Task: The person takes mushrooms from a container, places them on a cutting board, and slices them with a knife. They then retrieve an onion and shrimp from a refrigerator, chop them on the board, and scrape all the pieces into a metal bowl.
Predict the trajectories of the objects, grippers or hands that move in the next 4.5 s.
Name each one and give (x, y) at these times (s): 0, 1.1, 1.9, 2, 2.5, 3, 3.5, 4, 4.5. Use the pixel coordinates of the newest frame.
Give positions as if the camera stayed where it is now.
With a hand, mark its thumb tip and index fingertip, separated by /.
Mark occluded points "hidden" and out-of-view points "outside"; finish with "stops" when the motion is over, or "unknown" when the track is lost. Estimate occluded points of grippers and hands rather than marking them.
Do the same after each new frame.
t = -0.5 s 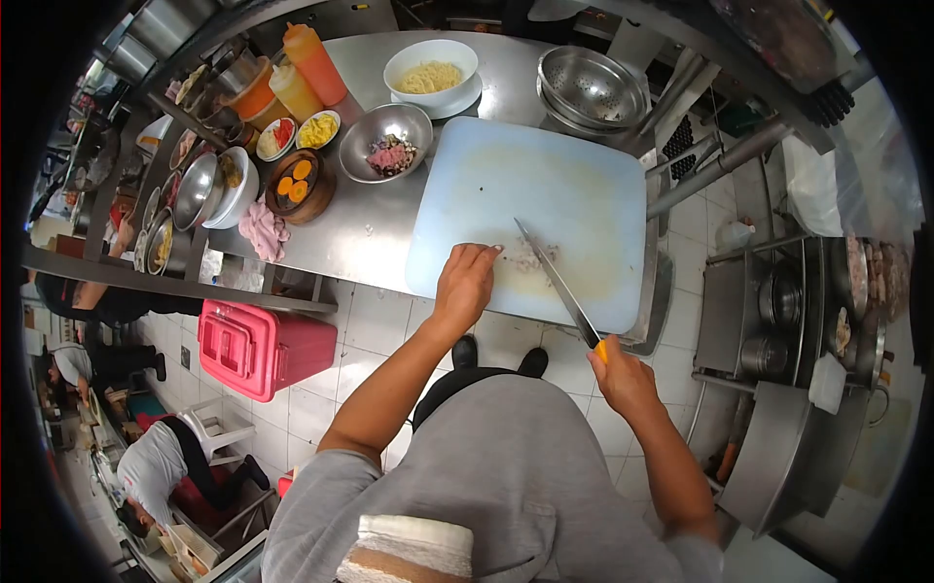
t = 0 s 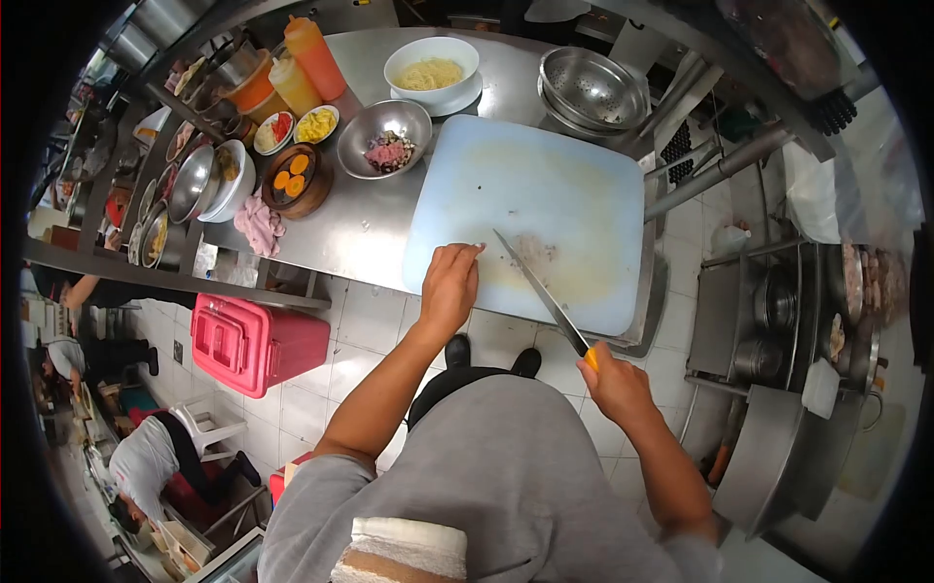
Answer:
large knife with yellow-orange handle: (558, 312) (588, 298) (569, 298) (565, 300) (587, 300) (602, 290) (637, 305) (588, 268) (592, 287)
left hand: (473, 261)/(482, 245) (499, 266)/(500, 247) (471, 255)/(473, 244) (464, 251)/(464, 242) (478, 234)/(477, 230) (550, 270)/(558, 256) (549, 292)/(540, 254) (480, 269)/(480, 239) (482, 265)/(482, 233)
right hand: (582, 363)/(601, 357) (610, 347)/(628, 347) (596, 349)/(615, 346) (588, 353)/(608, 348) (605, 347)/(624, 344) (632, 352)/(642, 318) (687, 362)/(686, 333) (634, 302)/(637, 284) (632, 327)/(640, 310)

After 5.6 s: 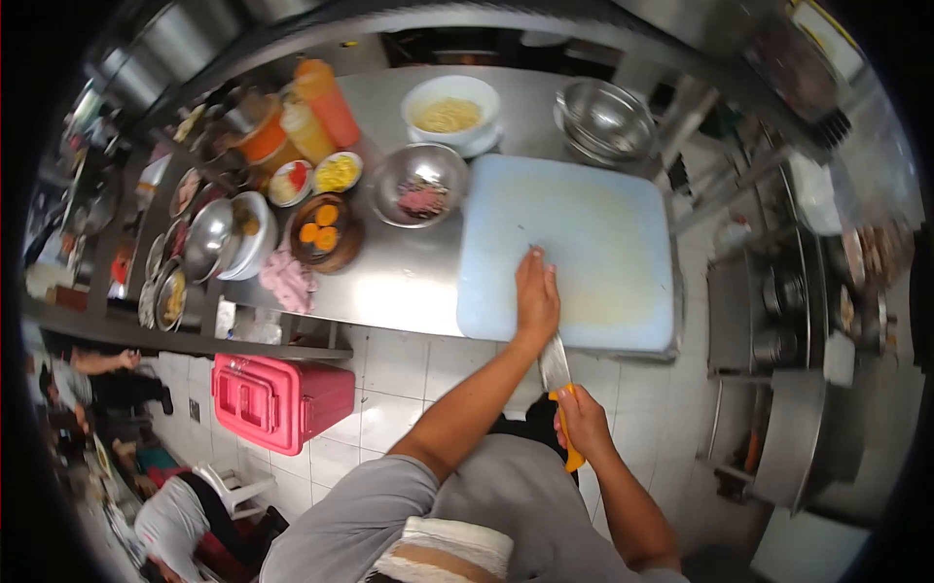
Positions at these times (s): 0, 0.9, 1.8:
large knife with yellow-orange handle: (556, 370) (578, 267) hidden
left hand: (551, 271)/(540, 251) (409, 147)/(405, 137) (305, 180)/(365, 166)
right hand: (561, 390)/(555, 404) (608, 329)/(615, 302) (408, 197)/(403, 180)

